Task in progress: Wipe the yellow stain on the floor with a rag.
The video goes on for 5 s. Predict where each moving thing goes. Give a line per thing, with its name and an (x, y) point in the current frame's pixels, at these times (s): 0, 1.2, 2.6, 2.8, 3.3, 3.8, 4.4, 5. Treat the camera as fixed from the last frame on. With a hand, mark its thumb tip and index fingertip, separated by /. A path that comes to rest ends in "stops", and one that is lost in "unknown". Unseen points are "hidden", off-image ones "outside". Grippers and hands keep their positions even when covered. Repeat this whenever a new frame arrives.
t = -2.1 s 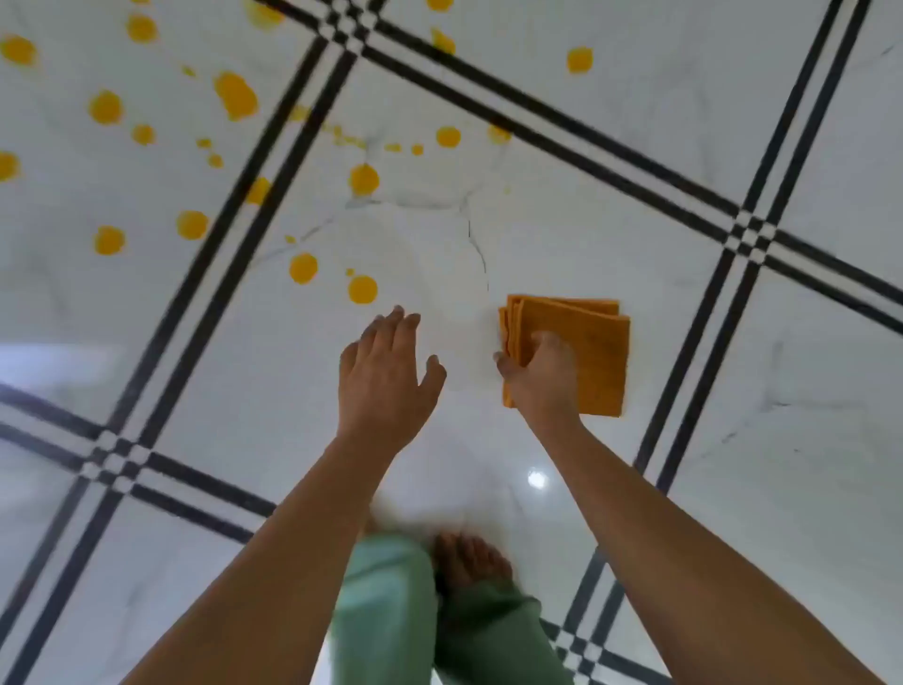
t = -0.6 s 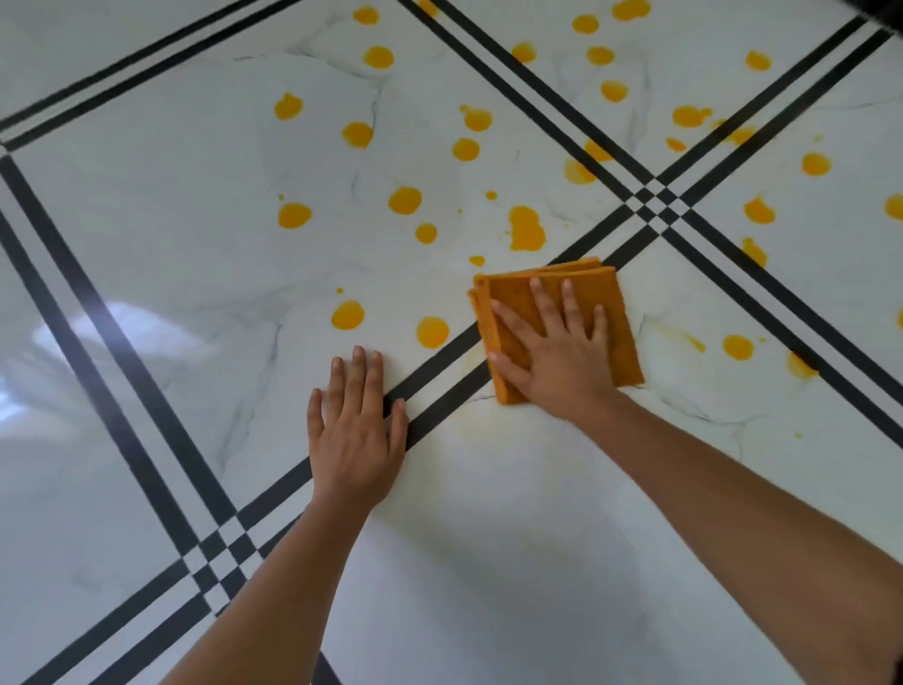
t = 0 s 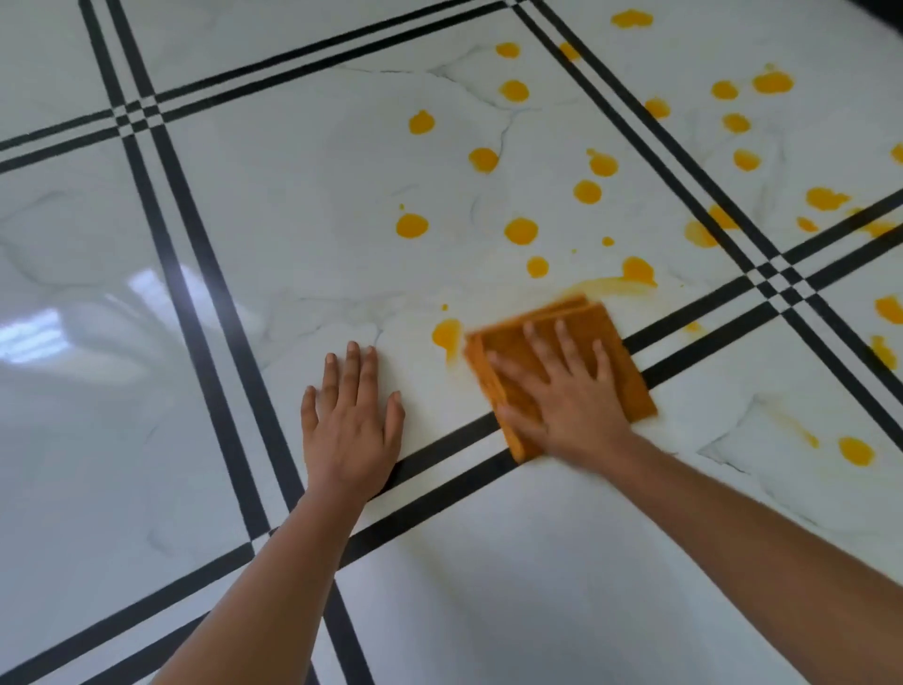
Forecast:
folded orange rag: (559, 377) (533, 364) (711, 316) (797, 446) (860, 393) outside outside outside
left hand: (394, 397)/(365, 344) (456, 375)/(425, 321) (780, 326)/(755, 270) (880, 498)/(869, 433) outside outside outside outside
right hand: (501, 401)/(496, 343) (496, 366)/(495, 316) outside/(891, 335) outside outside outside outside outside

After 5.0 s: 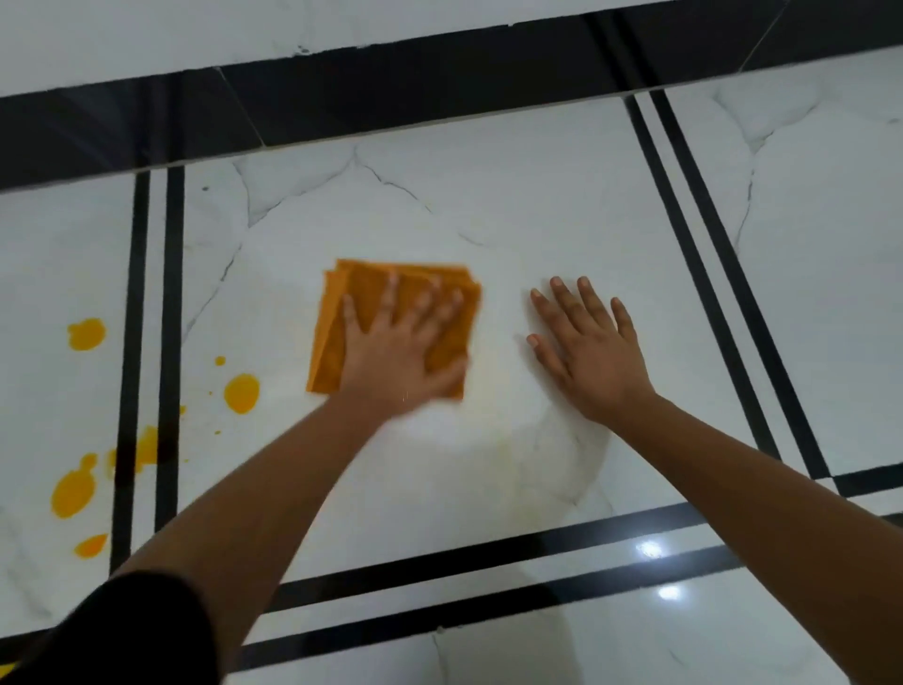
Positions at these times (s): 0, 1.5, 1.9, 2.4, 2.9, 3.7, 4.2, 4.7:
folded orange rag: (394, 329) (61, 333) (98, 302) (110, 289) (24, 339) (85, 519) (159, 558) (174, 442)
left hand: (465, 352)/(451, 283) (147, 298)/(87, 252) (179, 272)/(127, 227) (184, 288)/(151, 231) (99, 289)/(31, 258) (164, 458)/(87, 428) (100, 600)/(49, 549) (69, 536)/(23, 496)
right hand: (537, 337)/(538, 285) (232, 276)/(255, 233) (216, 264)/(252, 217) (202, 277)/(220, 230) (220, 280)/(228, 230) (241, 389)/(247, 336) (179, 499)/(203, 484) (97, 477)/(134, 441)

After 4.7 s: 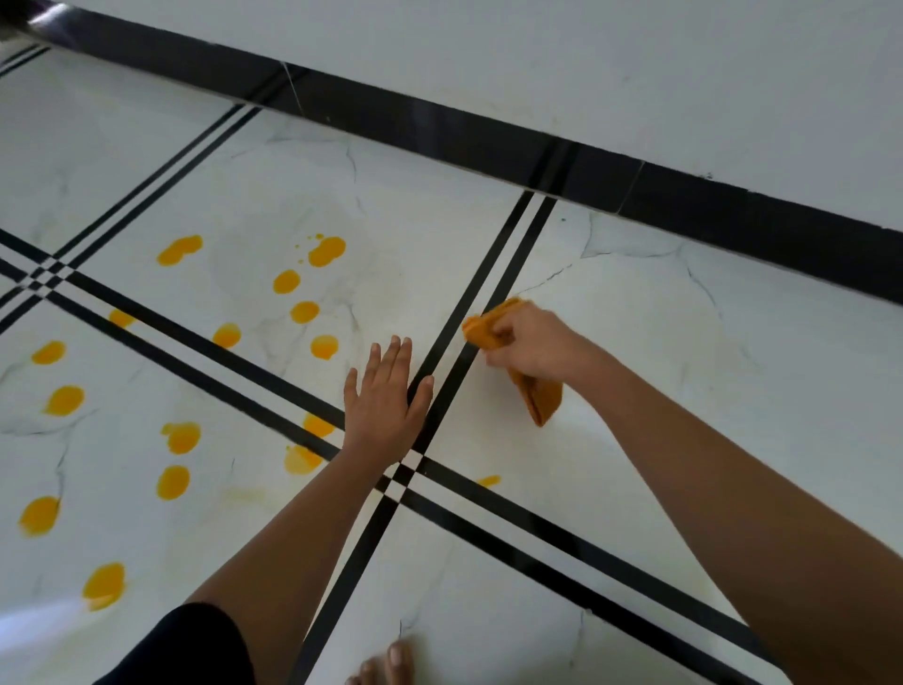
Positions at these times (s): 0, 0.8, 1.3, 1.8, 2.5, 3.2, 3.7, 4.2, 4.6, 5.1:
folded orange rag: (518, 360) (492, 481) (566, 396) (653, 414) (580, 496) (486, 369) (320, 425) (289, 329) (293, 274) (313, 254)
left hand: (426, 373)/(404, 336) (406, 423)/(390, 380) (458, 424)/(448, 379) (496, 428)/(486, 380) (466, 419)/(454, 377) (519, 381)/(505, 330) (361, 428)/(320, 380) (324, 322)/(282, 291) (327, 271)/(297, 241) (349, 245)/(309, 222)
right hand: (477, 352)/(488, 345) (459, 524)/(437, 457) (526, 418)/(528, 365) (610, 409)/(636, 372) (536, 478)/(573, 450) (534, 346)/(540, 320) (391, 368)/(404, 336) (392, 303)/(402, 268) (393, 268)/(406, 238) (395, 267)/(407, 238)

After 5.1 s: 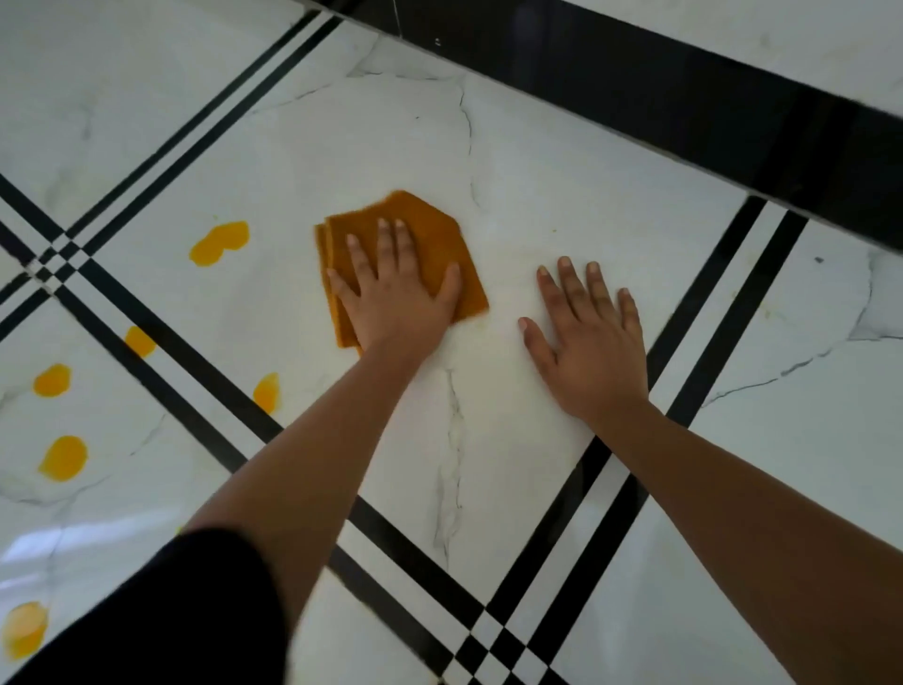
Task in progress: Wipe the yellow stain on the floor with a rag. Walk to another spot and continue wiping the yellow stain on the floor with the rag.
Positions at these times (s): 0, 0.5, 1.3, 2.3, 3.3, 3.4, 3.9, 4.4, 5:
folded orange rag: (399, 271) (406, 274) (376, 254) (505, 536) hidden hidden hidden hidden hidden
left hand: (454, 264)/(398, 218) (459, 284)/(423, 221) (426, 252)/(383, 206) (543, 634)/(468, 504) unknown
right hand: (529, 321)/(546, 263) (528, 321)/(546, 261) (530, 321)/(546, 261) (550, 499)/(546, 514) unknown

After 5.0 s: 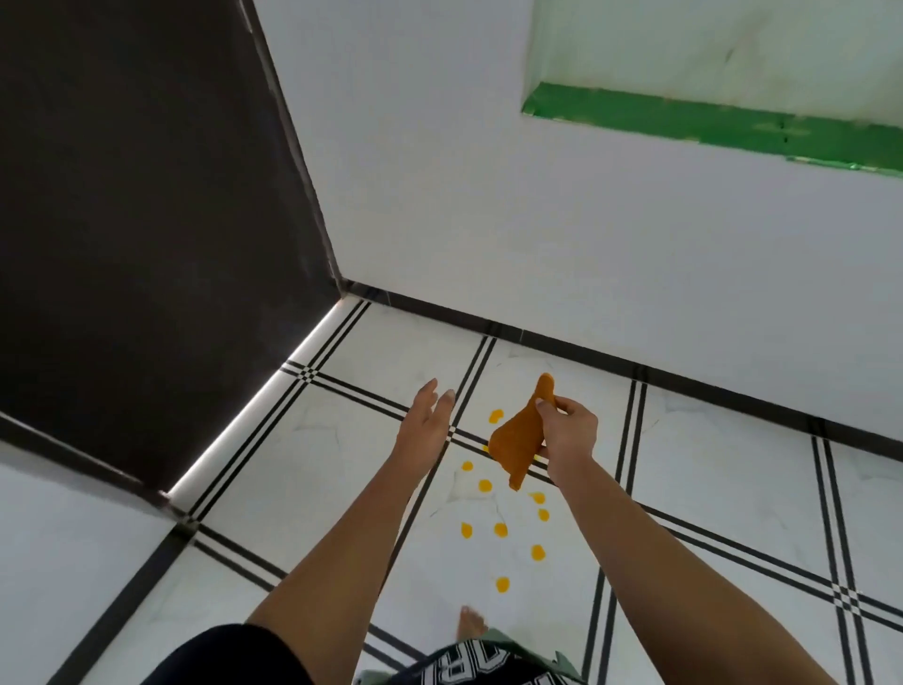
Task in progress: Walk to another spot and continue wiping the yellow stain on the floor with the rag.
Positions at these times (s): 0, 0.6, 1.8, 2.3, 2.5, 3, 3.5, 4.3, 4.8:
folded orange rag: (521, 434) (495, 353) (503, 411) (499, 416) (509, 435) (528, 452) (506, 457) (521, 444) (483, 449)
left hand: (450, 390)/(437, 376) (449, 301)/(450, 303) (485, 397)/(492, 393) (482, 404)/(488, 400) (488, 411)/(494, 408) (505, 429)/(515, 423) (497, 424)/(508, 418) (523, 465)/(540, 452) (479, 473)/(500, 459)
right hand: (540, 399)/(553, 395) (511, 339)/(519, 345) (495, 398)/(512, 394) (489, 404)/(504, 397) (504, 422)/(519, 417) (524, 437)/(539, 433) (495, 447)/(506, 440) (509, 471)/(523, 472) (490, 488)/(506, 495)

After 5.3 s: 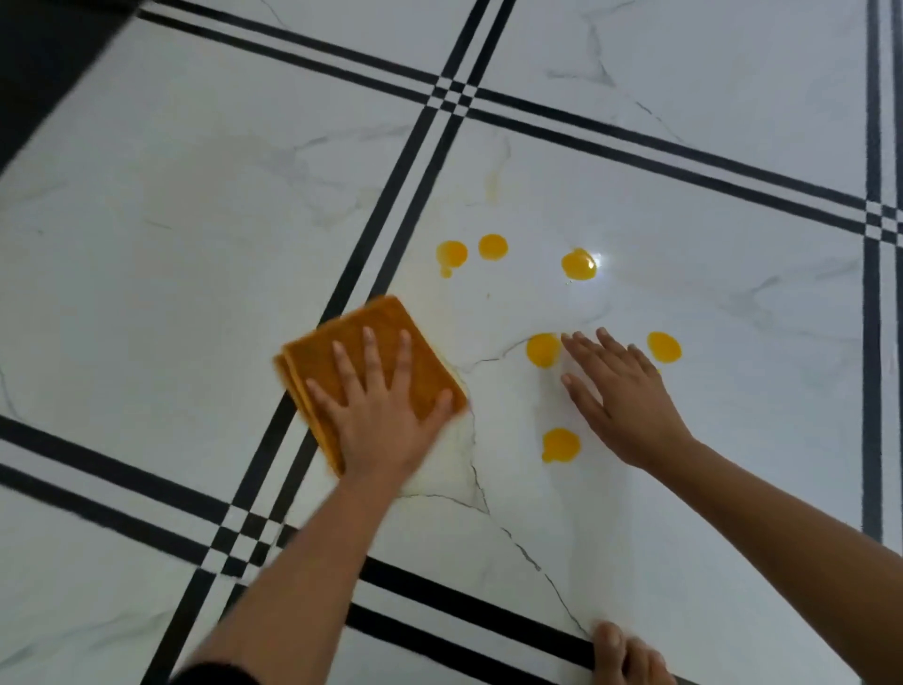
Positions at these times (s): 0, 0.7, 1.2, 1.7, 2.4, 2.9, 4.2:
folded orange rag: (370, 384) (483, 355) (511, 337) (462, 261) (553, 245) (687, 323) (629, 354)
left hand: (455, 388)/(403, 327) (569, 367)/(506, 315) (558, 352)/(511, 301) (398, 274)/(366, 242) (472, 241)/(450, 200) (568, 327)/(553, 286) (434, 334)/(407, 287)
right hand: (570, 378)/(564, 334) (650, 424)/(686, 383) (625, 383)/(658, 336) (420, 267)/(417, 219) (514, 231)/(528, 189) (652, 306)/(663, 272) (593, 326)/(625, 295)

